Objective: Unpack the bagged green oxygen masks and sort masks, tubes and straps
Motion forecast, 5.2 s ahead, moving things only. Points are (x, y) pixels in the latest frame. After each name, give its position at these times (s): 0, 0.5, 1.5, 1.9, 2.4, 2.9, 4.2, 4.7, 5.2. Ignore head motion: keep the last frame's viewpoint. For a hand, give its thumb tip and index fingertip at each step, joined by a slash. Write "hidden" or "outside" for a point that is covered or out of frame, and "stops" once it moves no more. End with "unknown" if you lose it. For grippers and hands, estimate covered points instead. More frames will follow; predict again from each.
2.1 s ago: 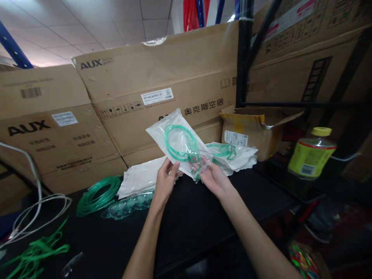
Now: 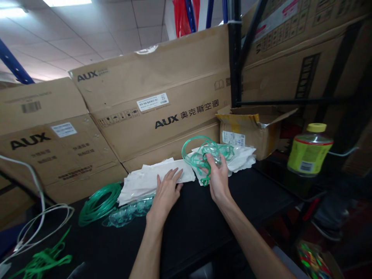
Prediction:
white and clear packaging bag: (169, 170) (154, 171) (152, 178) (147, 178) stops
clear green oxygen mask: (213, 155) (210, 155) (202, 159) (190, 163) (175, 212) (188, 210) (196, 223) (191, 224) (187, 199)
coiled green oxygen tube: (198, 151) (195, 153) (188, 157) (170, 170) (174, 255) (179, 251) (176, 258) (179, 265) (188, 249)
green elastic strap: (205, 174) (204, 176) (202, 180) (198, 190) (206, 243) (214, 245) (207, 253) (217, 245) (213, 213)
left hand: (180, 183)/(184, 170) (162, 175)/(163, 165) (148, 189)/(148, 180) (136, 165)/(138, 159) (161, 216)/(171, 205) (174, 218)/(179, 209) (175, 221)/(174, 203) (156, 222)/(153, 202) (172, 206)/(175, 200)
right hand: (208, 154)/(212, 150) (206, 155)/(209, 151) (200, 156)/(201, 153) (192, 165)/(189, 166) (173, 223)/(173, 214) (189, 219)/(187, 197) (186, 202)/(184, 202) (193, 203)/(194, 204) (199, 194)/(202, 202)

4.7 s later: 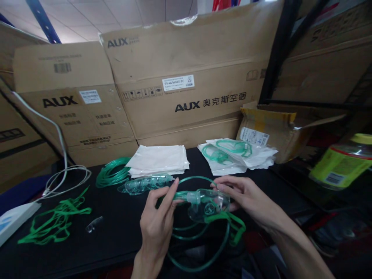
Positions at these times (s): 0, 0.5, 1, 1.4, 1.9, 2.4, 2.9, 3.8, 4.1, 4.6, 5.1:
clear green oxygen mask: (209, 204) (199, 183) (200, 183) (201, 186) (196, 189) (199, 194) (193, 206) (197, 205) (197, 204) (199, 206) (204, 207)
coiled green oxygen tube: (196, 235) (196, 226) (189, 235) (191, 228) (186, 221) (185, 220) (177, 218) (180, 233) stops
green elastic strap: (234, 226) (225, 200) (216, 210) (204, 197) (202, 211) (201, 227) (200, 246) (205, 236) (203, 235) (204, 240) (217, 250)
left hand: (174, 195)/(176, 177) (184, 187)/(186, 182) (187, 189)/(189, 187) (187, 194)/(189, 184) (165, 200)/(170, 189) (170, 237)/(177, 232) (187, 225)/(188, 226) (187, 197)/(192, 197) (188, 197)/(193, 195) (188, 198)/(193, 200) (187, 200)/(192, 207)
right hand: (214, 186)/(210, 187) (213, 181)/(213, 189) (214, 178)/(211, 186) (198, 183)/(198, 175) (191, 192)/(190, 187) (193, 196)/(193, 189) (188, 206)/(191, 193) (194, 195)/(195, 208) (194, 193)/(196, 207) (195, 198)/(196, 209) (198, 204)/(196, 209)

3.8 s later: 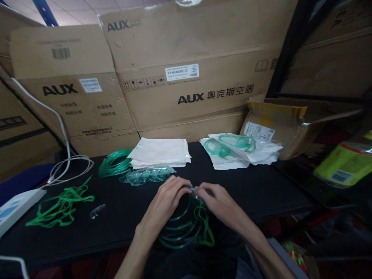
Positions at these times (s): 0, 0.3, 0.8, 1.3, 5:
clear green oxygen mask: (198, 197) (198, 196) (200, 198) (206, 199) (197, 243)
coiled green oxygen tube: (180, 222) (180, 220) (180, 221) (180, 221) (111, 162)
green elastic strap: (205, 227) (203, 226) (204, 230) (217, 240) hidden
left hand: (189, 189)/(193, 189) (189, 189)/(194, 188) (189, 190)/(194, 193) (188, 192)/(193, 199) (100, 155)/(95, 154)
right hand: (196, 188)/(196, 200) (195, 185)/(197, 199) (196, 190)/(197, 201) (199, 196)/(197, 201) (196, 212)/(179, 239)

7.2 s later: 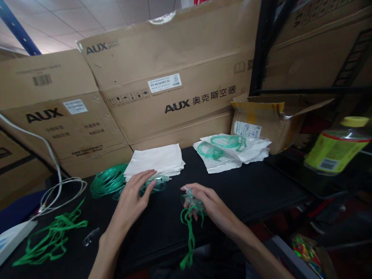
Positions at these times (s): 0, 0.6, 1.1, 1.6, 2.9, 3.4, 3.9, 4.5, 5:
clear green oxygen mask: (192, 201) (190, 199) (198, 186) (187, 198) (196, 188) (189, 196) (185, 197) (188, 195) (187, 199)
green elastic strap: (189, 237) (181, 240) (182, 217) (189, 232) (57, 232) (61, 236) (70, 226) stops
left hand: (157, 183)/(158, 174) (184, 205)/(186, 213) (164, 193)/(165, 202) (183, 203)/(183, 205) (54, 220)/(48, 225) (56, 224)/(50, 229) (82, 207)/(77, 212) (178, 200)/(181, 197) (179, 202)/(183, 198)
right hand: (189, 187)/(180, 190) (184, 198)/(181, 188) (198, 179)/(196, 174) (185, 203)/(187, 188) (194, 184)/(198, 175) (187, 194)/(193, 186) (186, 195)/(192, 179) (185, 198)/(184, 180) (183, 204)/(181, 189)

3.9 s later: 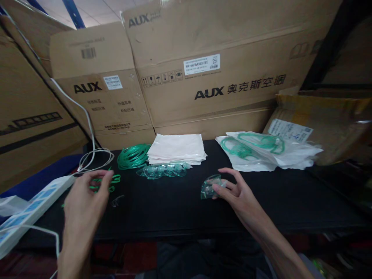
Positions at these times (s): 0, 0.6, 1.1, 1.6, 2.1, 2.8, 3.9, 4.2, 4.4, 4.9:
left hand: (115, 173)/(110, 176) (203, 189)/(204, 187) (204, 191)/(207, 188) (203, 188)/(204, 184) (204, 187)/(200, 183) (209, 194)/(212, 195) (211, 194)/(213, 181) (207, 191)/(206, 179) (206, 193)/(207, 179) (209, 197)/(209, 184)
right hand: (215, 185)/(219, 171) (210, 189)/(210, 171) (209, 194)/(206, 178) (209, 194)/(204, 179) (214, 191)/(208, 180) (214, 190)/(207, 179) (215, 186)/(212, 183) (213, 194)/(208, 178) (212, 192)/(207, 177) (215, 189)/(209, 180)

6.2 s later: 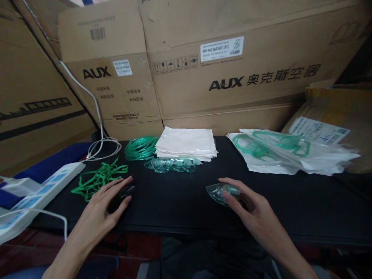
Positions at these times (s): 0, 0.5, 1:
clear green oxygen mask: (222, 194) (215, 160) (203, 162)
row of nested clear green masks: (173, 164) (185, 163) (180, 164)
left hand: (132, 198)/(132, 179) (181, 162)/(184, 156) (185, 161)/(187, 158)
right hand: (223, 194)/(218, 182) (212, 164)/(212, 157) (200, 164)/(199, 158)

